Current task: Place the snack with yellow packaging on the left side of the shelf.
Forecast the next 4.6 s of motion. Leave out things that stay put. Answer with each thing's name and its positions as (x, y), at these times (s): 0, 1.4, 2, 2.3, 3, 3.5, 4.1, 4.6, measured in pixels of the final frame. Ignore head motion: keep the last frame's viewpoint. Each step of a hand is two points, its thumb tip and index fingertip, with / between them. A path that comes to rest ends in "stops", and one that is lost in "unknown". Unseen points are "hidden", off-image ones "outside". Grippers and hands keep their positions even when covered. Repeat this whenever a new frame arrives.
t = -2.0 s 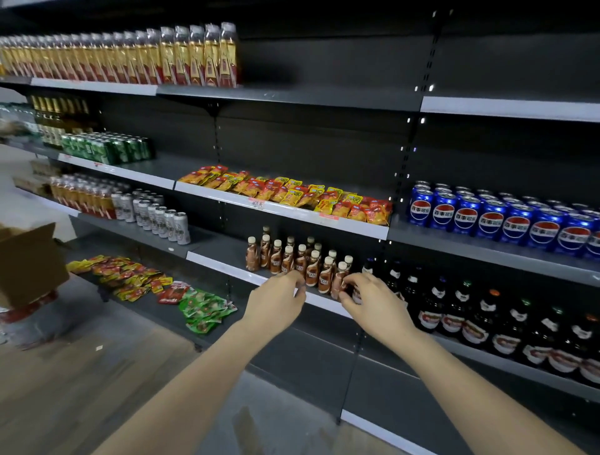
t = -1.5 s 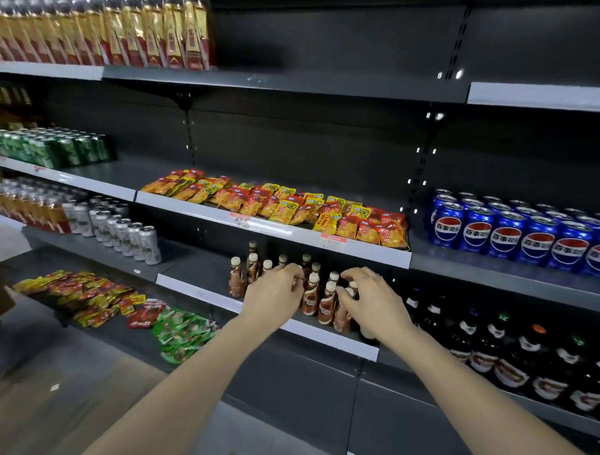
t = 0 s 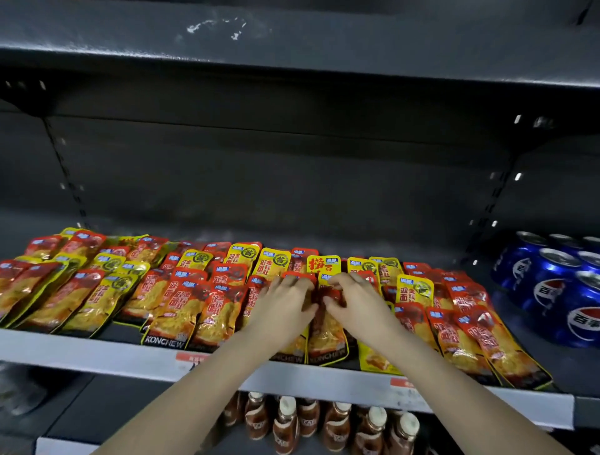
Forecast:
yellow KONCHEW snack packet: (327, 283) (327, 283) (332, 282) (333, 281) (333, 265) (317, 247) (206, 254) (111, 261)
left hand: (316, 299)/(312, 280) (317, 294)/(311, 269) (319, 274)/(312, 264) (321, 269)/(318, 265) (326, 251)/(325, 260) (304, 231)/(311, 230) (201, 235)/(206, 236) (113, 239)/(118, 240)
right hand: (323, 294)/(326, 276) (337, 317)/(342, 294) (343, 276)/(350, 291) (337, 276)/(348, 285) (347, 240)/(344, 239) (330, 231)/(323, 231) (224, 240)/(215, 239) (131, 246)/(130, 242)

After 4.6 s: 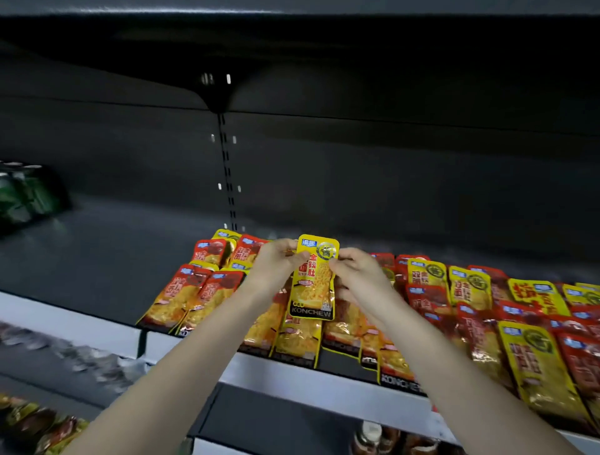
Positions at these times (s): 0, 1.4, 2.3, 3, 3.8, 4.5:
yellow KONCHEW snack packet: (314, 278) (267, 315) (267, 306) stops
red KONCHEW snack packet: (265, 324) hidden (288, 270) (305, 236) (436, 264) (559, 271)
left hand: (308, 252)/(311, 253) (273, 273)/(282, 265) (282, 256)/(275, 236) (301, 224)/(305, 227) (428, 246)/(427, 240) (550, 254)/(544, 245)
right hand: (327, 260)/(324, 255) (297, 276)/(287, 280) (302, 244)/(297, 243) (327, 218)/(319, 208) (453, 244)/(439, 246) (563, 255)/(555, 254)

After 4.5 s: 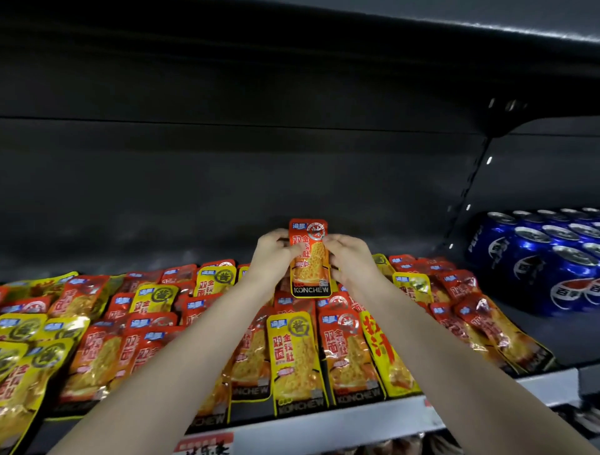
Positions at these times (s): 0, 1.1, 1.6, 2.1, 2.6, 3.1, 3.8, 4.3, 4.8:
red KONCHEW snack packet: (309, 257) (313, 237) (312, 243) (309, 248) (312, 256) (314, 259) hidden hidden hidden
yellow tofu snack packet: (315, 281) (315, 281) (315, 281) (315, 281) (315, 281) (315, 281) (322, 266) (304, 248) (177, 261)
left hand: (306, 241)/(302, 234) (310, 229)/(304, 222) (305, 235)/(300, 237) (305, 247)/(295, 244) (297, 260)/(298, 245) (311, 267)/(304, 268) (303, 244)/(301, 239) (286, 228)/(289, 227) (161, 232)/(167, 232)
right hand: (322, 239)/(315, 240) (325, 224)/(320, 227) (322, 231)/(317, 239) (320, 241)/(321, 249) (321, 262)/(328, 261) (321, 253)/(331, 265) (327, 238)/(326, 238) (318, 227)/(307, 235) (194, 232)/(186, 235)

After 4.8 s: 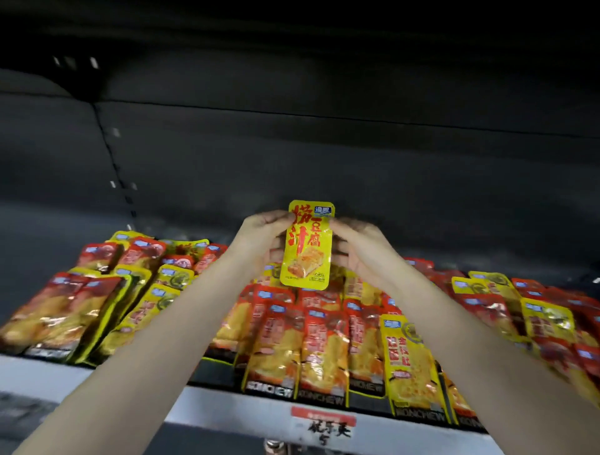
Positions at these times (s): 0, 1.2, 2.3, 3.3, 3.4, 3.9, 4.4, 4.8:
yellow tofu snack packet: (307, 245) (207, 268) (225, 235) (220, 242) (219, 245) (228, 245) (236, 248) (250, 251)
left hand: (296, 217)/(301, 217) (191, 241)/(198, 230) (209, 210)/(213, 201) (203, 216)/(204, 207) (202, 217)/(205, 209) (210, 218)/(212, 212) (210, 231)/(216, 227) (212, 251)/(219, 245)
right hand: (326, 220)/(316, 223) (218, 242)/(217, 228) (235, 213)/(237, 200) (230, 219)/(231, 210) (231, 221)/(231, 212) (236, 217)/(235, 209) (246, 224)/(249, 213) (261, 226)/(266, 224)

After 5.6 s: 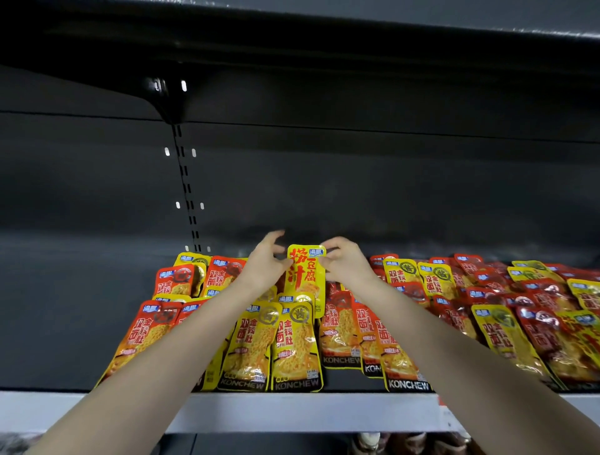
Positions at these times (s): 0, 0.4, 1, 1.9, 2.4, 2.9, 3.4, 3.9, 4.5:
yellow tofu snack packet: (306, 278) (293, 283) (296, 284) stops
red KONCHEW snack packet: (287, 266) (287, 266) (287, 266) (332, 221) (361, 262) (350, 322) (345, 340) (342, 348) (342, 348)
left hand: (291, 256)/(284, 229) (284, 268)/(289, 265) (281, 266)/(283, 261) (308, 218)/(312, 215) (329, 250)/(330, 219) (328, 302)/(334, 276) (329, 316)/(335, 286) (304, 288)/(312, 271) (307, 319)/(304, 302)
right hand: (319, 258)/(319, 250) (308, 272)/(303, 266) (307, 265)/(306, 267) (335, 210)/(332, 213) (360, 234)/(354, 237) (353, 288)/(345, 278) (351, 301)/(346, 295) (349, 283)/(340, 286) (302, 304)/(301, 296)

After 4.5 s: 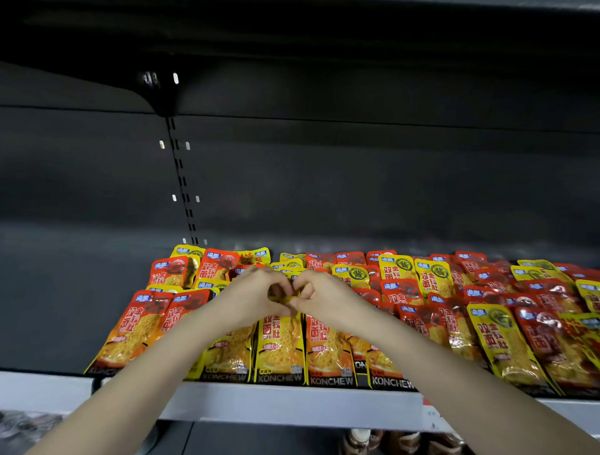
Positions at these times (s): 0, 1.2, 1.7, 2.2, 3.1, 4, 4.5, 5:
yellow KONCHEW snack packet: (286, 267) (286, 267) (290, 261) (288, 259) (295, 257) (288, 259) stops
left hand: (295, 313)/(293, 296) (264, 268)/(272, 259) (272, 261)/(281, 256) (268, 254)/(279, 254) (277, 248)/(290, 245) (273, 248)/(285, 248) (288, 272)/(285, 270) (265, 255)/(274, 254)
right hand: (290, 298)/(291, 290) (304, 269)/(306, 262) (312, 263)/(306, 269) (311, 260)/(297, 263) (313, 255)/(307, 262) (301, 259)/(299, 265) (292, 271)/(300, 276) (290, 273)/(292, 278)

